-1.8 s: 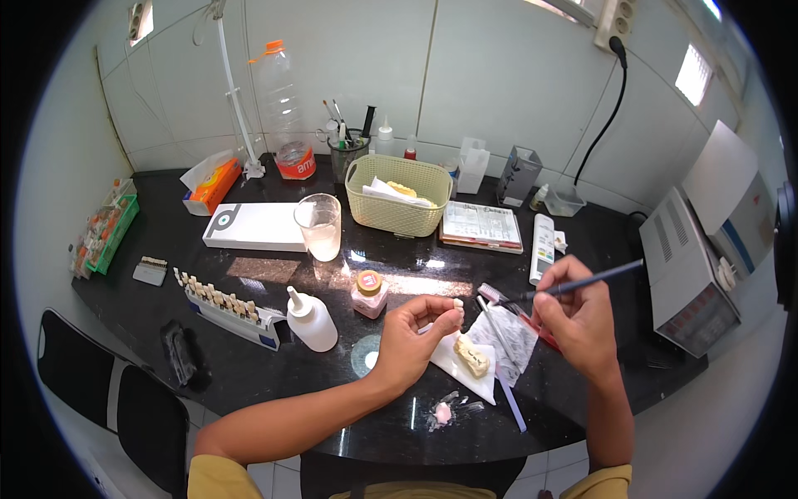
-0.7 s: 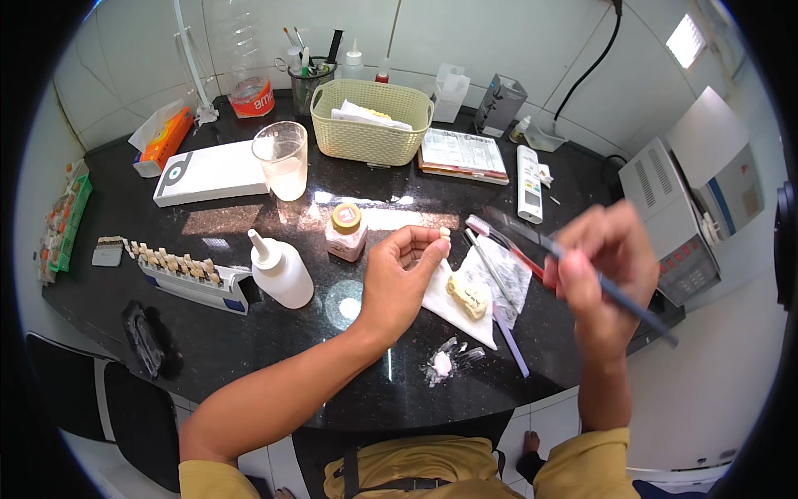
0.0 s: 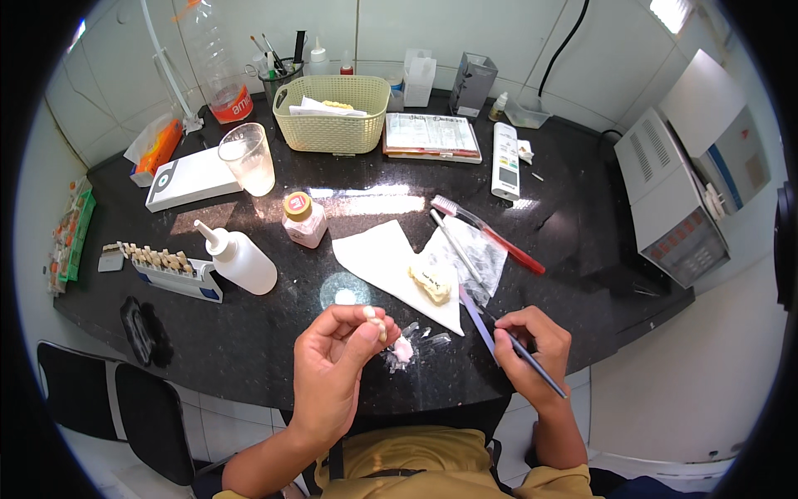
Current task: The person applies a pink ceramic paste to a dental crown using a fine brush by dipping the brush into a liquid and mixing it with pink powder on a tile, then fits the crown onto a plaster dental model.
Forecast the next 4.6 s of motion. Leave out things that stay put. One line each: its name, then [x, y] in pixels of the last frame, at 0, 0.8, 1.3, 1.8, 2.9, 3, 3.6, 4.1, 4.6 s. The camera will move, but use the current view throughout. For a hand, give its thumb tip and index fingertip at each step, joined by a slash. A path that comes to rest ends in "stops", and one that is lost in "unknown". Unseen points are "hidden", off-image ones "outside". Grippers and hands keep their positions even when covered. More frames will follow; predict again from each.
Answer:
fine brush with dark blue handle: [524, 353] [482, 387] [482, 388] [481, 387] [247, 119] [247, 92] [526, 313] [511, 352] [497, 393]
small white dental crown: [374, 321] [380, 347] [379, 347] [378, 348] [384, 346] [386, 346] [384, 243] [391, 279] [400, 298]
left hand: [373, 325]/[374, 319] [382, 353]/[379, 345] [379, 356]/[380, 343] [378, 356]/[378, 345] [382, 356]/[384, 347] [384, 356]/[386, 346] [381, 253]/[383, 249] [385, 290]/[389, 281] [393, 309]/[401, 299]
right hand: [501, 332]/[505, 323] [443, 370]/[453, 361] [442, 370]/[450, 362] [444, 371]/[453, 363] [245, 134]/[262, 126] [240, 114]/[260, 106] [506, 304]/[508, 298] [496, 335]/[496, 322] [470, 372]/[477, 361]

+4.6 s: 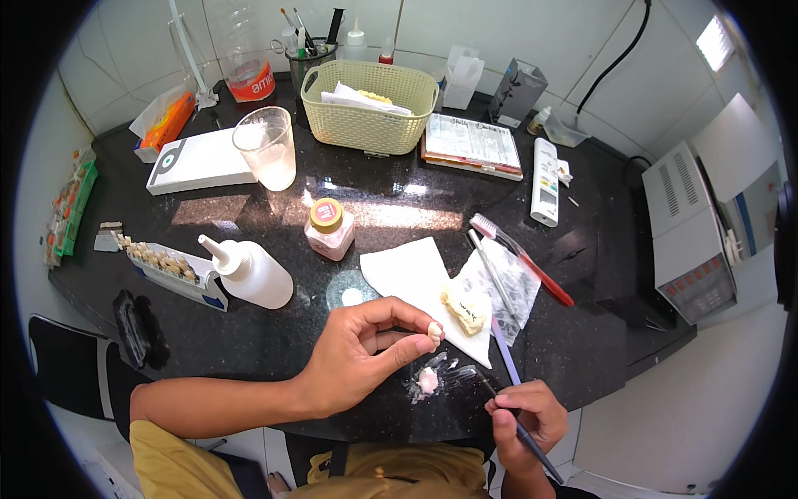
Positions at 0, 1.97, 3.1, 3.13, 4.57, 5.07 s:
fine brush with dark blue handle: [519, 429] [494, 430] [540, 400] [545, 389] [493, 441] [492, 441]
right hand: [494, 407]/[502, 397] [455, 407]/[465, 398] [519, 360]/[529, 356] [522, 358]/[531, 353] [458, 414]/[471, 407] [457, 415]/[470, 408]

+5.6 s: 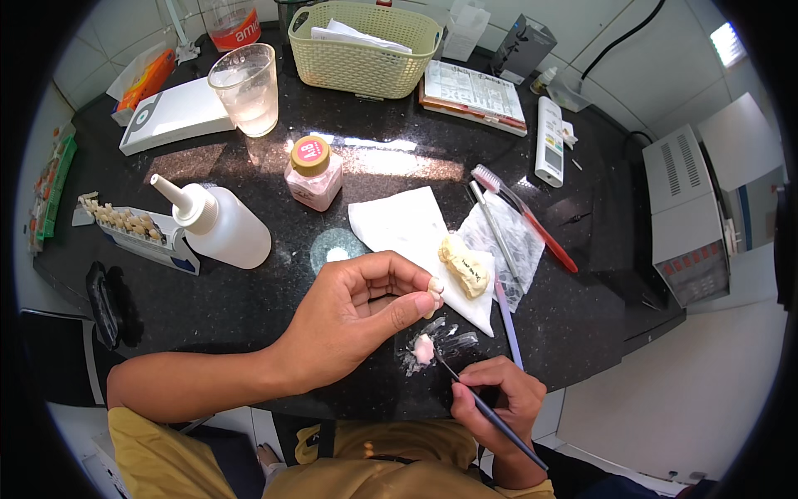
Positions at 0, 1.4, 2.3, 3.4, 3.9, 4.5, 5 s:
fine brush with dark blue handle: [490, 413] [494, 418] [517, 419] stops
small white dental crown: hidden [433, 292] [451, 355] stops
right hand: [455, 387]/[469, 379] [460, 390]/[472, 382] [472, 389]/[498, 377] [465, 385]/[489, 374] stops

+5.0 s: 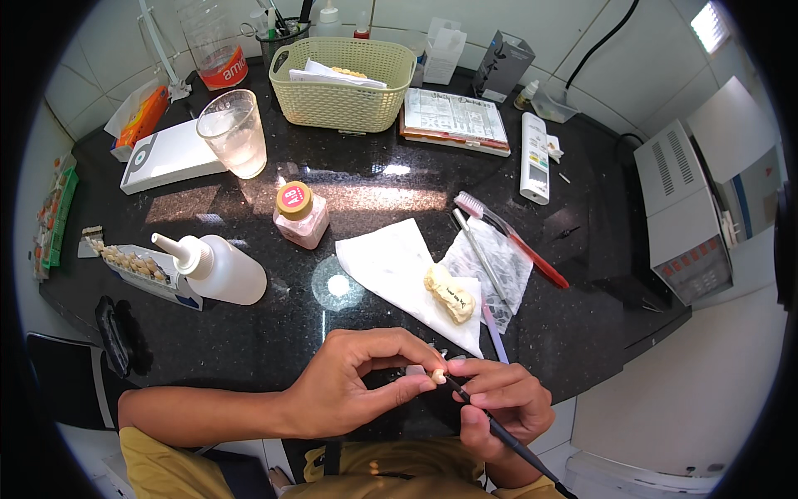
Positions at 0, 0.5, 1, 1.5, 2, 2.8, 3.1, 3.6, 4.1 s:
fine brush with dark blue handle: [506, 438] [506, 437] [497, 434] [496, 434] [507, 436] [505, 436] [527, 411] [567, 159] [243, 77]
small white dental crown: [439, 377] [439, 377] [439, 376] [439, 375] [437, 376] [438, 374] [437, 366] [437, 335] [439, 321]
right hand: [455, 405]/[475, 394] [453, 404]/[475, 393] [451, 405]/[474, 393] [450, 406]/[473, 393] [456, 405]/[476, 392] [454, 405]/[476, 392] [504, 396]/[526, 379] [504, 155]/[497, 148] [239, 107]/[261, 95]

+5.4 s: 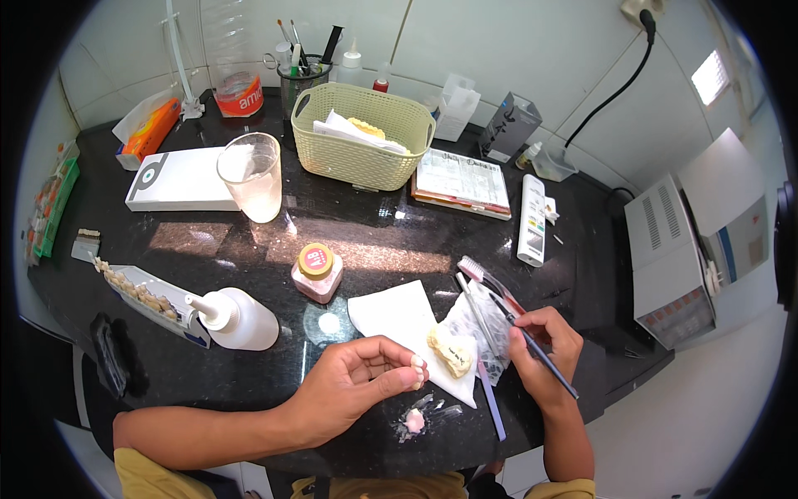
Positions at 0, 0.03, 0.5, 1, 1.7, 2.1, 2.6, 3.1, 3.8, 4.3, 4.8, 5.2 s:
fine brush with dark blue handle: [535, 348] [532, 344] [528, 400] [470, 417] [484, 427] [514, 452] [478, 473] [476, 473] [480, 474] [490, 471] [467, 484] [454, 481]
small white dental crown: [419, 367] [419, 365] [404, 351] [397, 340] [406, 346] [404, 341] [406, 341] [405, 341] [405, 342] [414, 357] [392, 425] [392, 426]
left hand: [410, 375]/[415, 370] [410, 375]/[415, 370] [403, 355]/[410, 353] [395, 345]/[404, 342] [400, 358]/[410, 347] [398, 349]/[406, 343] [399, 347]/[407, 344] [399, 347]/[407, 344] [400, 349]/[406, 342] [410, 364]/[412, 355] [389, 434]/[392, 419] [392, 433]/[388, 422]
right hand: [515, 329]/[522, 323] [515, 330]/[521, 323] [502, 379]/[514, 375] [450, 404]/[461, 402] [469, 414]/[462, 408] [475, 442]/[487, 428] [442, 455]/[458, 451] [442, 455]/[452, 450] [442, 456]/[456, 449] [459, 456]/[469, 445] [421, 466]/[456, 456] [411, 459]/[436, 451]

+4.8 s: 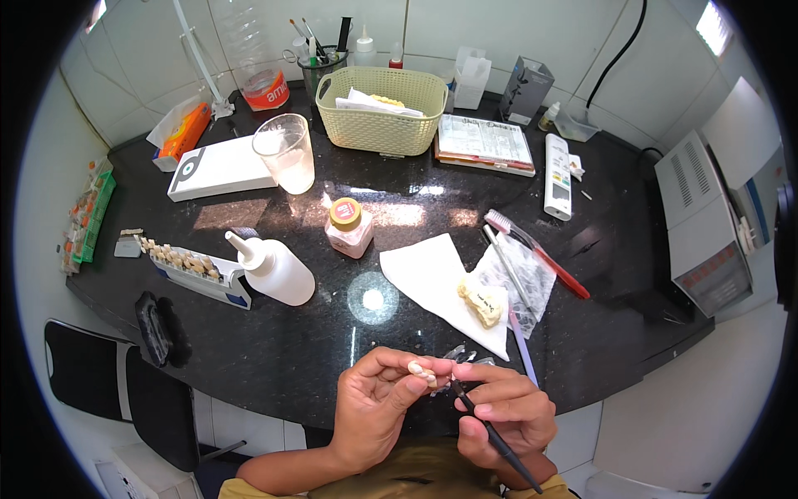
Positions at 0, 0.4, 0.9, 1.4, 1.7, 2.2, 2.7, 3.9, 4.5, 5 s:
fine brush with dark blue handle: [494, 437] [480, 433] [477, 433] [476, 434] [474, 434] [475, 435] [482, 433] [473, 433] [489, 430] [484, 429]
right hand: [448, 416]/[482, 402] [439, 408]/[463, 398] [436, 410]/[461, 399] [433, 411]/[457, 401] [433, 412]/[455, 402] [435, 411]/[458, 401] [441, 410]/[465, 398] [430, 414]/[454, 402] [441, 411]/[464, 398] [441, 413]/[460, 398]

